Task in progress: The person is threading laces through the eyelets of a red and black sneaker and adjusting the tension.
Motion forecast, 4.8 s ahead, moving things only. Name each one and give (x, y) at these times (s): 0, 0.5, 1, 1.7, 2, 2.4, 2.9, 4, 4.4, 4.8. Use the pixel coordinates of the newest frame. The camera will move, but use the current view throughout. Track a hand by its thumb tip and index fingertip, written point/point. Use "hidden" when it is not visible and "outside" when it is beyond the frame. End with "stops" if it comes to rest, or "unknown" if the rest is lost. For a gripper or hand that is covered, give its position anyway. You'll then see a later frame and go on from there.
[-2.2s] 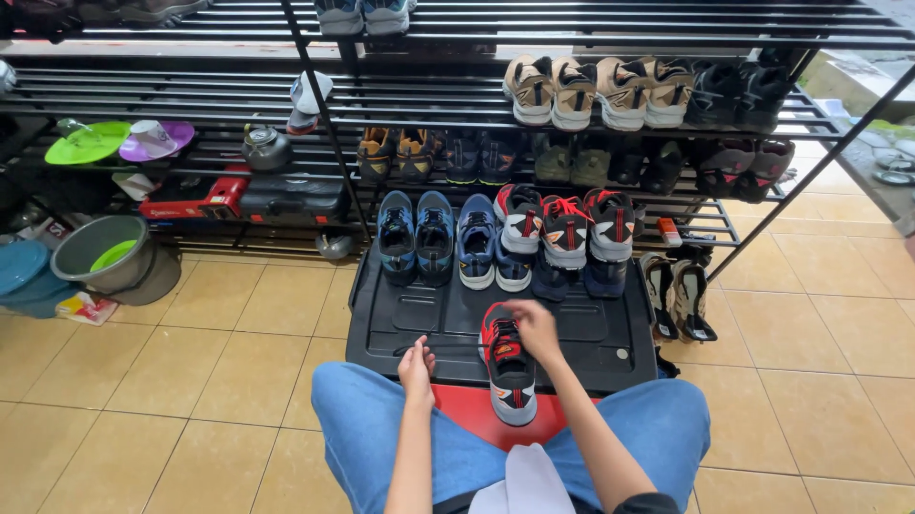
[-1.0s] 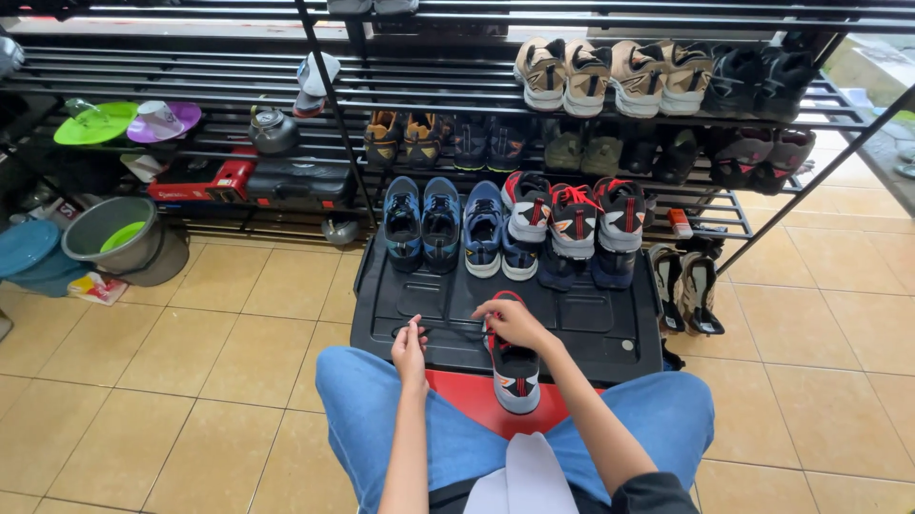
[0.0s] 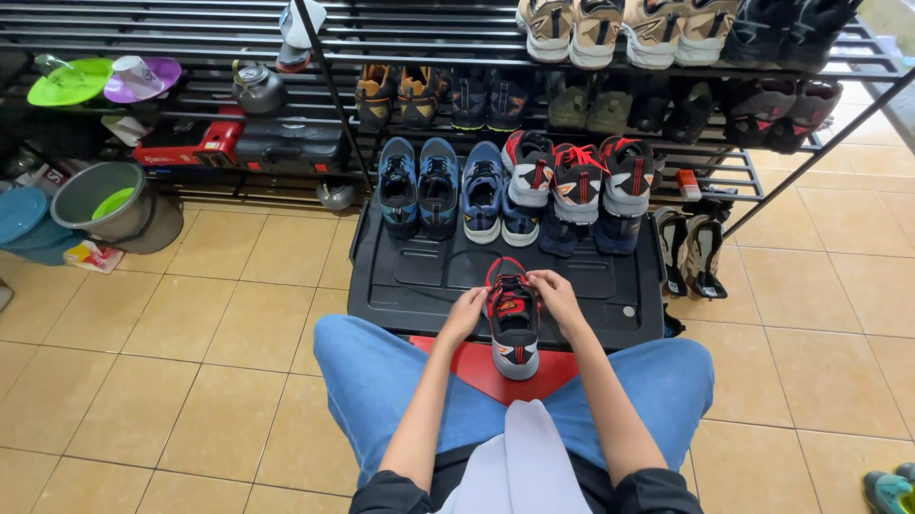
left hand: (486, 289)/(493, 286) (501, 287)/(495, 279) (501, 275)/(506, 273) (498, 284)/(501, 283) (501, 287)/(503, 285) (492, 287)/(494, 285) (497, 288)/(499, 287) (492, 292)/(490, 292) (488, 290)/(486, 296) (482, 272)/(487, 281)
right hand: (528, 277)/(525, 273) (520, 292)/(519, 271) (524, 288)/(526, 262) (511, 291)/(517, 284) (592, 248)/(545, 259) (630, 279)/(618, 289) (534, 286)/(526, 277) (551, 285)/(555, 290) (550, 287)/(554, 303) (562, 254)/(554, 266)

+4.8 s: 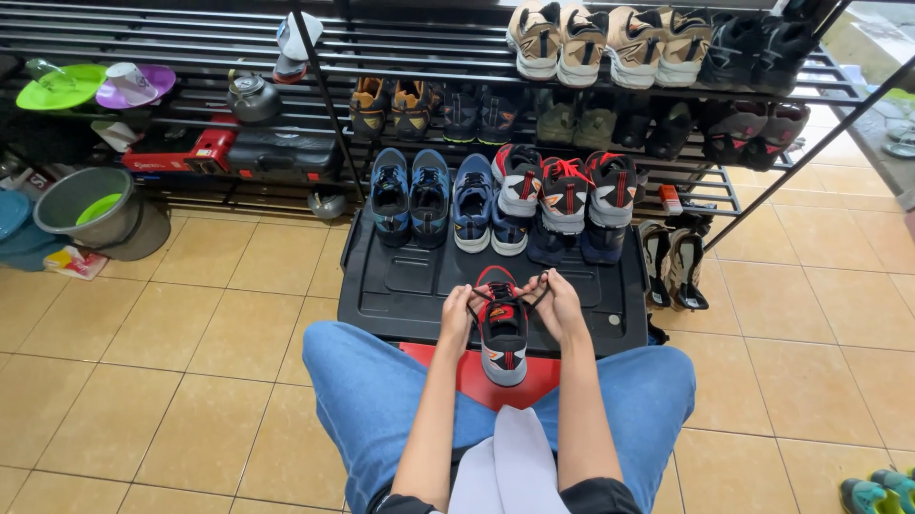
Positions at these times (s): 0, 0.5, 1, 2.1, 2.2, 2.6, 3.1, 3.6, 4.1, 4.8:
left hand: (471, 282)/(476, 292) (455, 279)/(467, 282) (470, 278)/(470, 260) (482, 285)/(477, 269) (485, 286)/(479, 274) (494, 288)/(497, 286) (505, 295)/(503, 287) (498, 291)/(496, 292) (505, 298)/(504, 291) (496, 293)/(496, 292)
right hand: (549, 266)/(542, 278) (534, 268)/(526, 271) (537, 272)/(533, 267) (526, 283)/(524, 267) (524, 285)/(524, 267) (521, 286)/(523, 267) (504, 297)/(509, 281) (503, 280)/(500, 279) (501, 286)/(505, 279) (506, 296)/(503, 283)

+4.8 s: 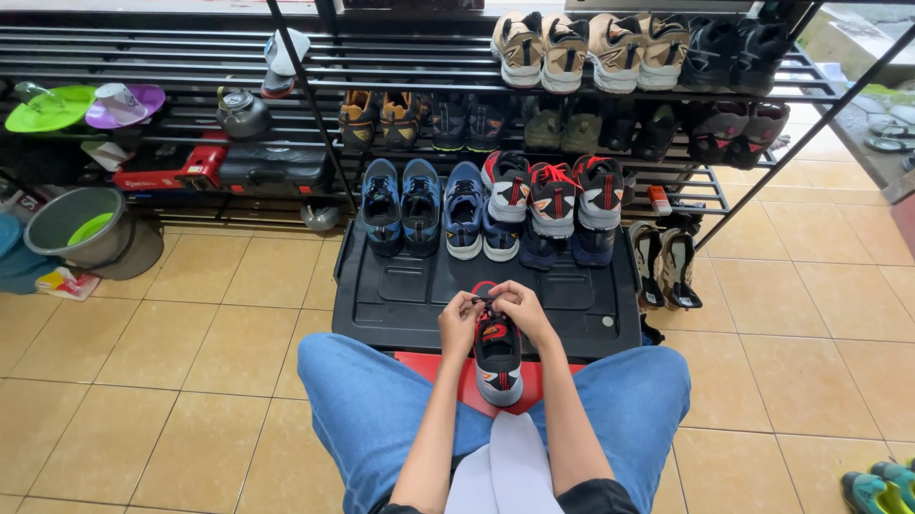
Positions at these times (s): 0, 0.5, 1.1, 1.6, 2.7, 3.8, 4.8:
red and black sneaker: (496, 344) (495, 344) (495, 343) (494, 344) (488, 344) (427, 250) (425, 239)
left hand: (481, 303)/(481, 302) (478, 301)/(476, 303) (472, 297)/(475, 300) (466, 301)/(464, 302) (454, 312)/(453, 314) (392, 243)/(432, 233) (390, 244)/(423, 229)
right hand: (492, 306)/(489, 292) (489, 317)/(491, 293) (482, 301)/(478, 292) (508, 286)/(503, 292) (517, 309)/(517, 306) (482, 267)/(495, 234) (484, 263)/(476, 256)

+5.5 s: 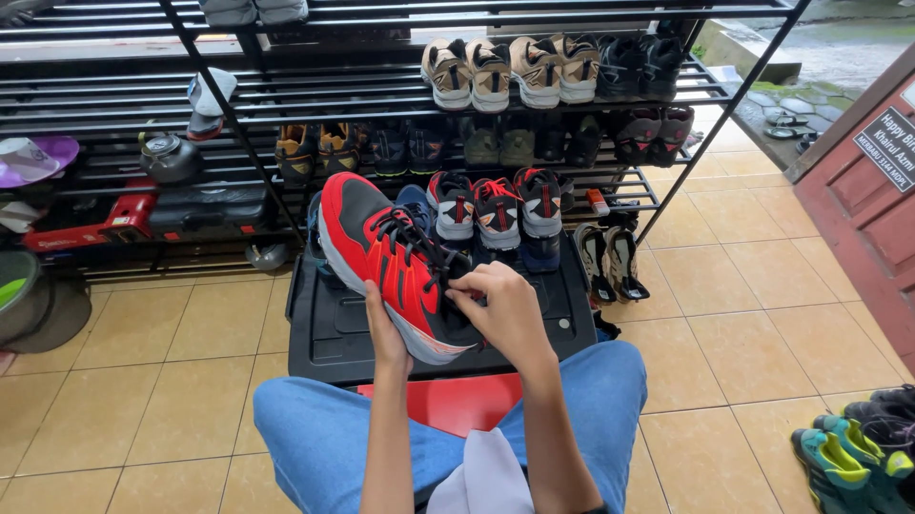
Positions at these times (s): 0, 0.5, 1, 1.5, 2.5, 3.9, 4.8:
red and black sneaker: (393, 267) (392, 271) (415, 271) (417, 270) (419, 276) (453, 272) (460, 268)
left hand: (364, 275)/(388, 257) (361, 273)/(384, 257) (395, 276)/(404, 262) (397, 273)/(399, 260) (380, 269)/(404, 258) (403, 278)/(397, 265) (437, 287)/(437, 285)
right hand: (453, 293)/(451, 291) (443, 308)/(442, 287) (474, 280)/(473, 279) (475, 282)/(476, 281) (467, 308)/(468, 251) (479, 301)/(471, 271) (475, 298)/(479, 256)

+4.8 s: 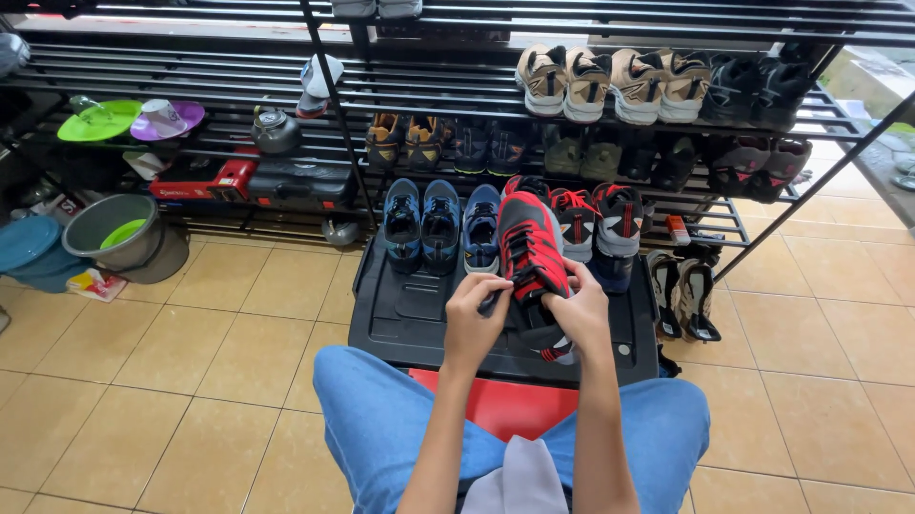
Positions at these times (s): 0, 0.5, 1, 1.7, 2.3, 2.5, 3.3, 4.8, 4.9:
red and black sneaker: (536, 271) (546, 265) (531, 265) (520, 268) (497, 271) (493, 270) (507, 267) (483, 289) (485, 285)
left hand: (511, 286)/(512, 284) (520, 293)/(526, 284) (508, 288)/(515, 278) (497, 290)/(496, 294) (470, 293)/(457, 307) (467, 292)/(453, 309) (482, 289)/(481, 293) (462, 302)/(459, 289) (482, 304)/(469, 268)
right hand: (545, 303)/(554, 263) (544, 287)/(569, 255) (531, 280)/(554, 259) (517, 281)/(540, 260) (490, 286)/(516, 256) (489, 284)/(513, 257) (505, 285)/(523, 258) (490, 292)/(497, 280) (497, 280)/(499, 271)

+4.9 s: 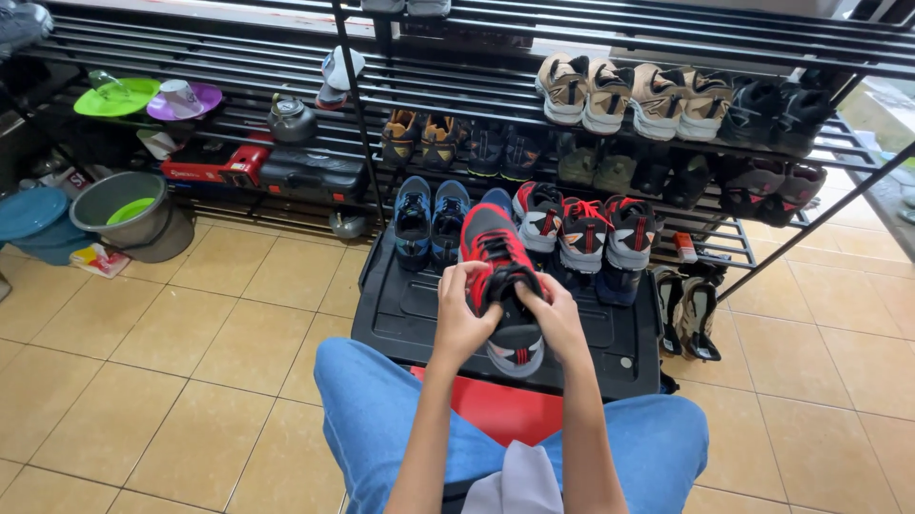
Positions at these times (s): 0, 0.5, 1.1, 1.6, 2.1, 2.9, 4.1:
red and black sneaker: (502, 287) (500, 275) (477, 265) (486, 279) (502, 246) (519, 199) (510, 183)
left hand: (498, 306)/(488, 269) (514, 295)/(462, 244) (483, 308)/(425, 258) (491, 297)/(468, 279) (502, 272)/(482, 259) (508, 186)/(491, 184) (514, 214)/(493, 182)
right hand: (514, 283)/(515, 274) (525, 304)/(513, 286) (507, 327)/(511, 266) (499, 298)/(498, 278) (522, 263)/(526, 244) (544, 226)/(543, 208) (533, 236)/(551, 199)

